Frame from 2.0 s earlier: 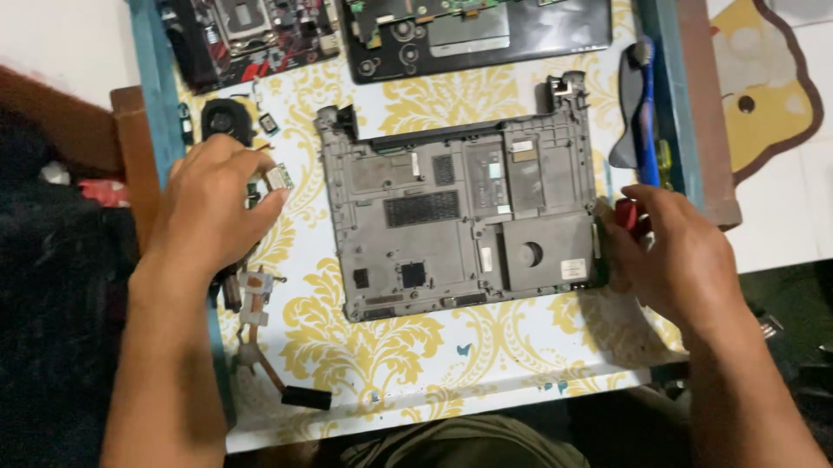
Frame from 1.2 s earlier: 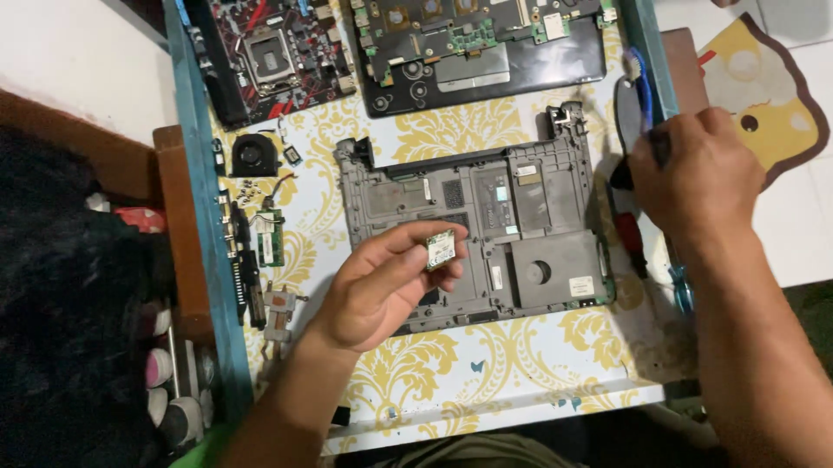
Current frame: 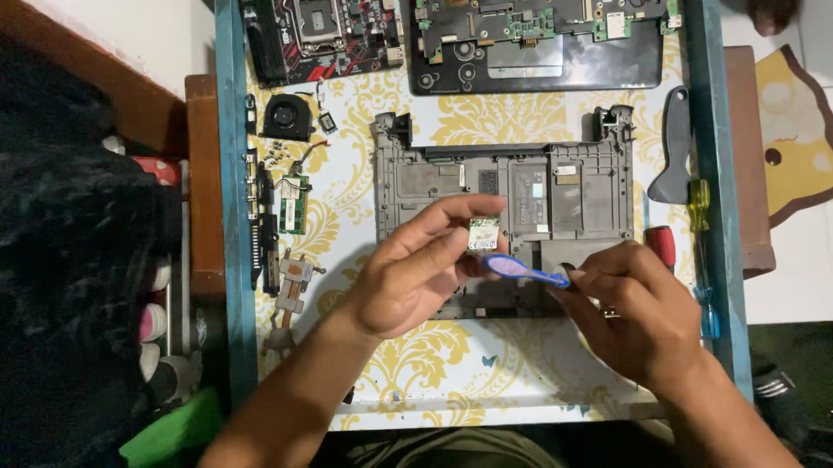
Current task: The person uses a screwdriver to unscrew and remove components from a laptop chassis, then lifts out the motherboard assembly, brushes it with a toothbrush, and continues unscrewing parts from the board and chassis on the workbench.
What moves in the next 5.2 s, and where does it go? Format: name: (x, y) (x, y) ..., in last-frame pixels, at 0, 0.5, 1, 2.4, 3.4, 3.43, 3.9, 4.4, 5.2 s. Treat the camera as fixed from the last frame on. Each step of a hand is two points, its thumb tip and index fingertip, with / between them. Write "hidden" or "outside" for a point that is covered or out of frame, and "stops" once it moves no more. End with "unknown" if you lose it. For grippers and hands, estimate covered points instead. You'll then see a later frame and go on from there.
small square Wi-Fi card with white label: (483, 233) (481, 240) (479, 225) (474, 248) (429, 209) (424, 212) (303, 207) (322, 188) (322, 188)
blue and purple toothbrush: (553, 278) (569, 260) (553, 266) (564, 274) (666, 181) (664, 181) (648, 174) (650, 174) (651, 188)
left hand: (458, 239)/(497, 203) (469, 254)/(500, 207) (465, 236)/(481, 207) (482, 266)/(503, 224) (421, 228)/(431, 184) (410, 227)/(422, 186) (286, 206)/(308, 189) (299, 185)/(306, 159) (342, 165)/(334, 141)
right hand: (559, 288)/(578, 280) (574, 273)/(592, 267) (565, 278)/(575, 271) (579, 292)/(587, 279) (678, 211)/(688, 198) (676, 211)/(686, 198) (664, 206)/(670, 194) (664, 203)/(678, 188) (668, 211)/(687, 200)

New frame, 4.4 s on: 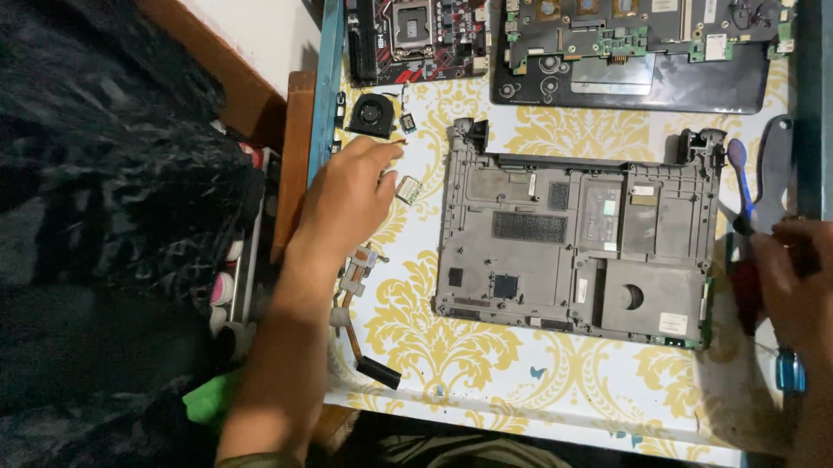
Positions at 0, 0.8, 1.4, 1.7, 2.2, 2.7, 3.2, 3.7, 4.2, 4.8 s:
blue and purple toothbrush: (748, 211) (764, 222) (775, 222) (783, 224) (802, 216) stops
green laptop motherboard covered in black film: (638, 23) (638, 23) (638, 23) (638, 23) outside outside outside outside outside outside
left hand: (389, 176)/(399, 154) (429, 163)/(425, 141) (551, 48)/(526, 4) (548, 67)/outside (541, 55)/outside (542, 44)/outside (551, 56)/outside (560, 34)/outside (595, 35)/outside (605, 98)/outside
right hand: (763, 242)/(783, 228) (768, 248)/(793, 239) (765, 248)/(788, 243) (765, 252)/(785, 242) (769, 242)/(788, 232) (764, 240)/(792, 227) (773, 242)/(794, 231) (770, 243)/(791, 230) (771, 241)/(793, 230) (765, 238)/(799, 220)

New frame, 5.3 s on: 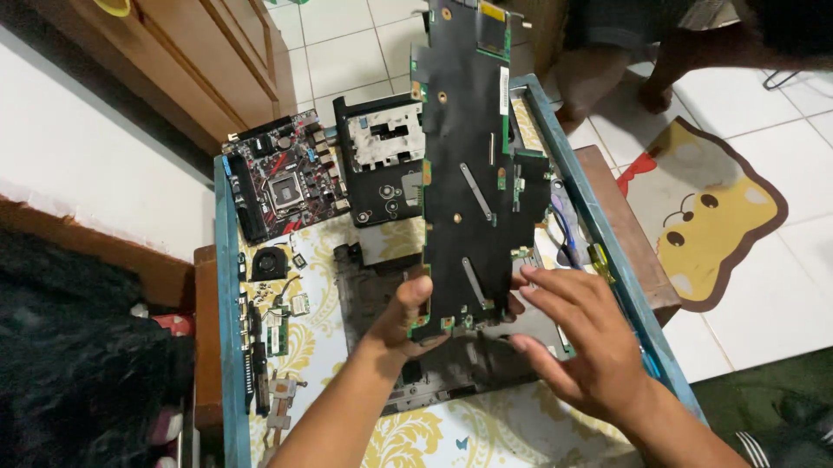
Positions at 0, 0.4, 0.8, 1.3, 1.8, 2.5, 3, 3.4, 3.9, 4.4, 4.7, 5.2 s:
blue and purple toothbrush: (573, 247) (573, 247) (573, 247) (573, 247) (567, 244) (415, 377) (438, 346) (428, 361) (524, 288) (542, 269) (531, 275) (527, 284)
green laptop motherboard covered in black film: (471, 175) (459, 188) (494, 178) (388, 175) (341, 209) (308, 210) (309, 212) (343, 220) (374, 239) (455, 281) (456, 271) (448, 278)
left hand: (430, 284)/(485, 253) (462, 308)/(498, 280) (536, 351)/(489, 242) (471, 331)/(459, 261) (324, 284)/(424, 252) (301, 293)/(391, 222) (281, 303)/(395, 226) (286, 309)/(404, 239) (321, 311)/(427, 285) (390, 310)/(388, 294) (464, 389)/(443, 321) (463, 385)/(443, 326)
right hand: (515, 339)/(524, 288) (502, 345)/(502, 303) (526, 341)/(538, 299) (477, 398)/(473, 325) (578, 268)/(587, 248) (463, 402)/(440, 367) (488, 376)/(467, 345) (481, 381)/(458, 351) (514, 332)/(512, 300) (521, 292)/(537, 294) (516, 308)/(521, 303) (537, 318)/(547, 306)

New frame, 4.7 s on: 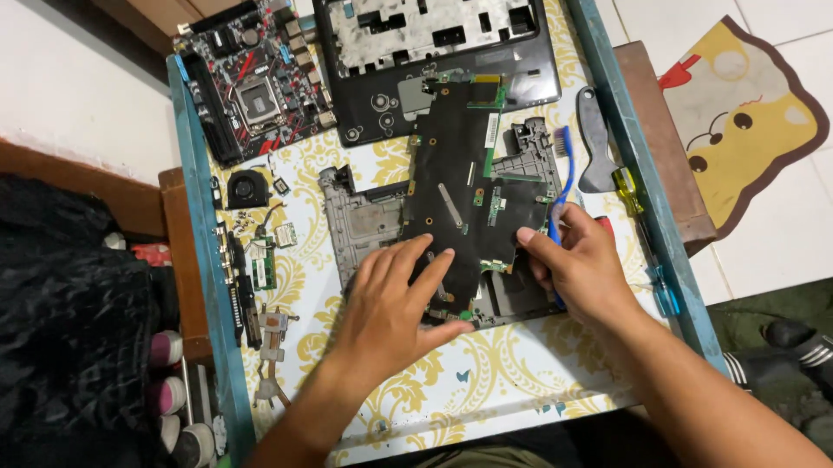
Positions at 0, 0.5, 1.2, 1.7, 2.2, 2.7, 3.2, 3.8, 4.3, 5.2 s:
blue and purple toothbrush: (560, 203) (556, 214) (533, 270) (503, 274) (474, 297) (414, 314) (401, 312) (452, 274) (585, 234) (593, 251)
green laptop motherboard covered in black film: (462, 195) (451, 204) (448, 201) (453, 203) (443, 212) (442, 204) (441, 197) (438, 201) (456, 201) (451, 201)
left hand: (468, 325)/(446, 252) (466, 319)/(446, 258) (455, 297)/(440, 280) (428, 247)/(420, 248) (423, 220)/(423, 215) (435, 216)/(431, 212) (436, 216)/(434, 210) (429, 218)/(426, 216) (426, 228)/(418, 224) (427, 235)/(416, 229)
right hand: (528, 238)/(534, 233) (553, 250)/(564, 236) (574, 298)/(560, 272) (539, 290)/(515, 260) (523, 306)/(502, 288) (474, 325)/(455, 314) (464, 327)/(443, 313) (508, 290)/(485, 268) (626, 250)/(611, 234) (634, 278)/(620, 265)

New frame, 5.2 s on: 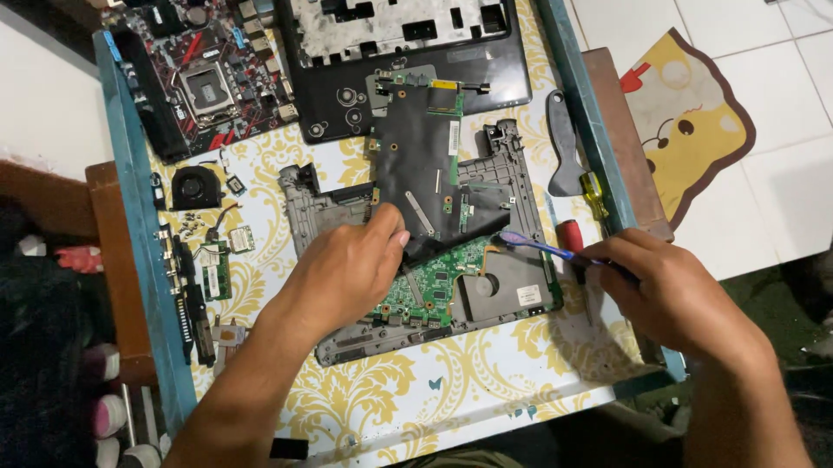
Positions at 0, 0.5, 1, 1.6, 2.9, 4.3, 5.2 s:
blue and purple toothbrush: (568, 256) (513, 301) (484, 312) (554, 224) (514, 225) (543, 252) (570, 236)
green laptop motherboard covered in black film: (423, 204) (422, 204) (413, 208) (405, 206) (418, 210) (371, 224) (350, 277)
left hand: (398, 241)/(385, 234) (395, 236)/(382, 233) (393, 234)/(381, 233) (399, 263)/(386, 244) (390, 197)/(365, 190) (330, 203)/(340, 185) (322, 241)/(349, 212)
right hand: (603, 280)/(589, 266) (551, 313)/(529, 300) (532, 329)/(500, 306) (576, 243)/(574, 224) (514, 259)/(509, 234) (562, 276)/(554, 249) (583, 259)/(577, 235)

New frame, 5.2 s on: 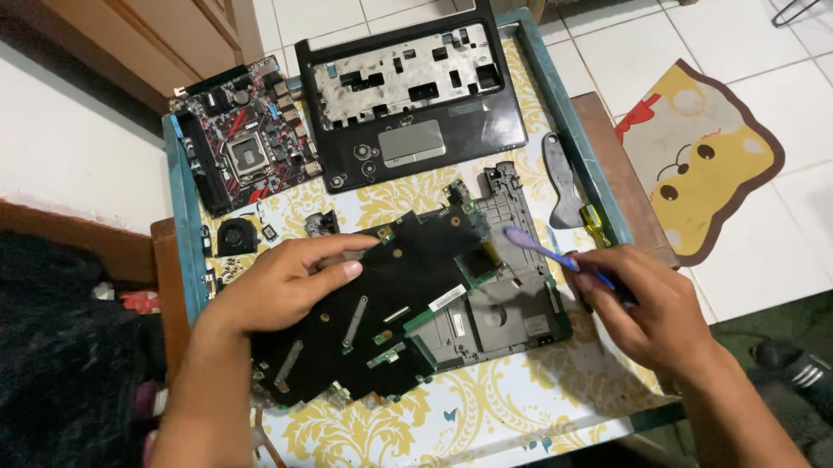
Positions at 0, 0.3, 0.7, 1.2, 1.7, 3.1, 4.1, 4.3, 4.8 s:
blue and purple toothbrush: (570, 263) (556, 274) (555, 267) (557, 261) (601, 245) (524, 296) (507, 347) (529, 298) (546, 294)
green laptop motherboard covered in black film: (371, 306) (346, 295) (350, 325) (355, 340) (407, 293) (249, 268) (410, 292) (414, 306) (404, 314)
left hand: (347, 274)/(370, 249) (321, 252)/(354, 231) (338, 268)/(363, 258) (355, 291)/(382, 283) (403, 250)/(404, 194) (400, 332)/(390, 282) (412, 425)/(422, 411) (397, 437)/(400, 422) (370, 442)/(387, 417)
right hand: (584, 283)/(576, 261) (581, 291)/(565, 266) (575, 283)/(561, 258) (552, 301)/(541, 264) (549, 295)/(541, 278) (543, 318)/(522, 288) (543, 355)/(512, 340) (556, 319)/(532, 293) (569, 312)/(548, 282)

